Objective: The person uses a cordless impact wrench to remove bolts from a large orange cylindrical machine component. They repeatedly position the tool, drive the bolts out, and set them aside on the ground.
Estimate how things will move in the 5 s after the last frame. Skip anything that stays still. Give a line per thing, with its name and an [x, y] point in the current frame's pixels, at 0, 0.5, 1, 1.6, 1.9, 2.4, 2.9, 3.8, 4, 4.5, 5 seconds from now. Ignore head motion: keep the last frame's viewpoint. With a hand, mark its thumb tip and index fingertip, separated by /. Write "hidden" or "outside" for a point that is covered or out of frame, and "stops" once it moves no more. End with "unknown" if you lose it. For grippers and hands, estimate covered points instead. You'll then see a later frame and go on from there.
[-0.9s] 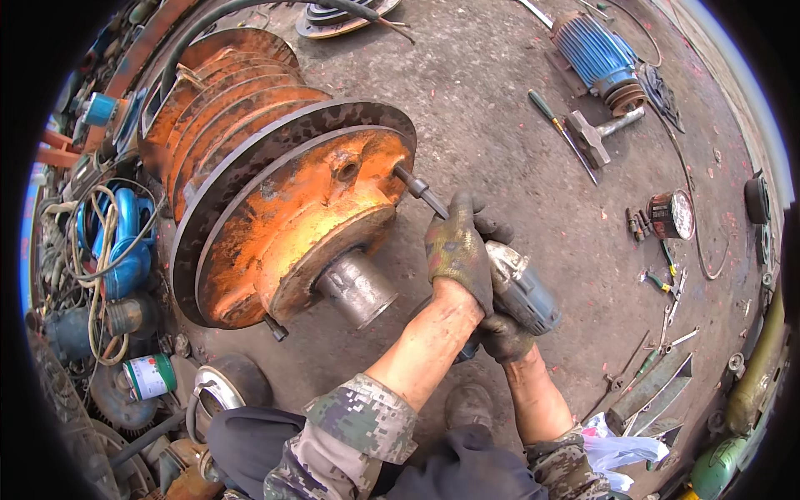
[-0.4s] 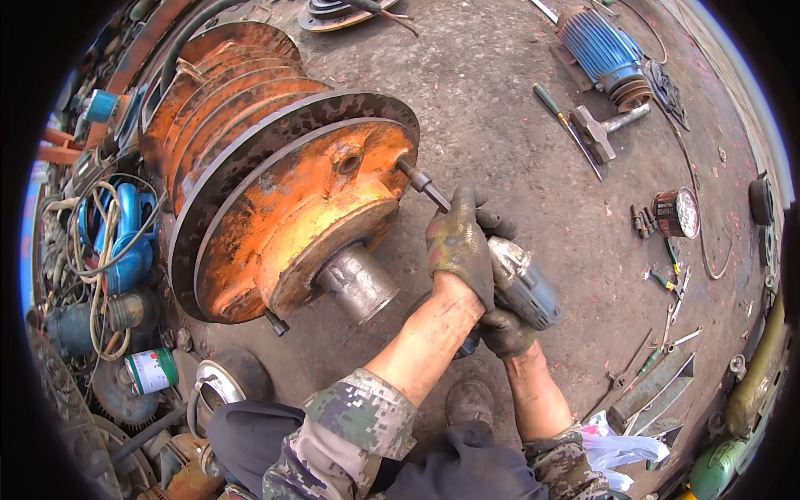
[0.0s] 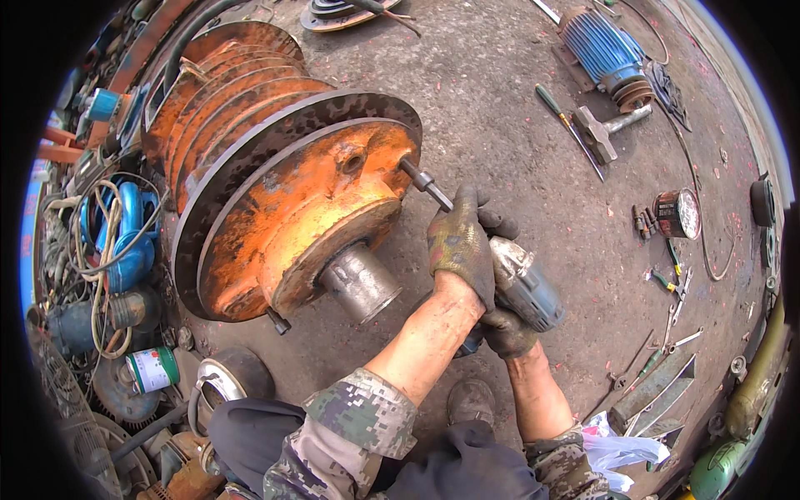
cordless impact wrench: [515, 279] [516, 276] [449, 397] [380, 396] [389, 394] [388, 392] [387, 392] [505, 353] [511, 293] [521, 275] [515, 278]
left hand: [473, 191]/[484, 201] [472, 192]/[486, 200] [403, 338]/[421, 355] [329, 336]/[346, 349] [328, 335]/[348, 344] [328, 333]/[352, 339] [330, 332]/[353, 340] [479, 272]/[488, 291] [474, 210]/[491, 230] [475, 193]/[492, 210] [473, 193]/[489, 209]
right hand: [470, 309]/[471, 263] [472, 309]/[478, 264] [417, 401]/[407, 376] [380, 410]/[364, 386] [400, 415]/[385, 393] [390, 401]/[373, 388] [385, 410]/[373, 387] [453, 371]/[464, 329] [465, 333]/[483, 279] [478, 309]/[490, 259] [469, 310]/[470, 268]

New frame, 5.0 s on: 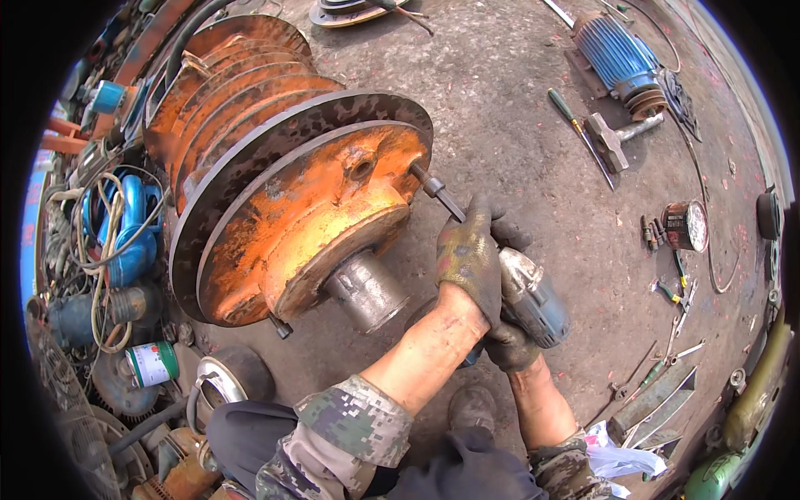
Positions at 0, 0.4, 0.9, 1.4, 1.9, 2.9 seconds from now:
cordless impact wrench: [525, 289] [528, 287] [523, 287] [529, 294] [427, 421] [392, 410]
left hand: [487, 201]/[502, 217] [486, 201]/[503, 219] [485, 200]/[500, 214] [491, 207]/[504, 223] [379, 377]/[409, 393] [345, 343]/[366, 376]
right hand: [477, 319]/[480, 276] [477, 320]/[485, 269] [477, 318]/[478, 273] [482, 327]/[496, 280] [418, 416]/[407, 381] [426, 385]/[418, 373]

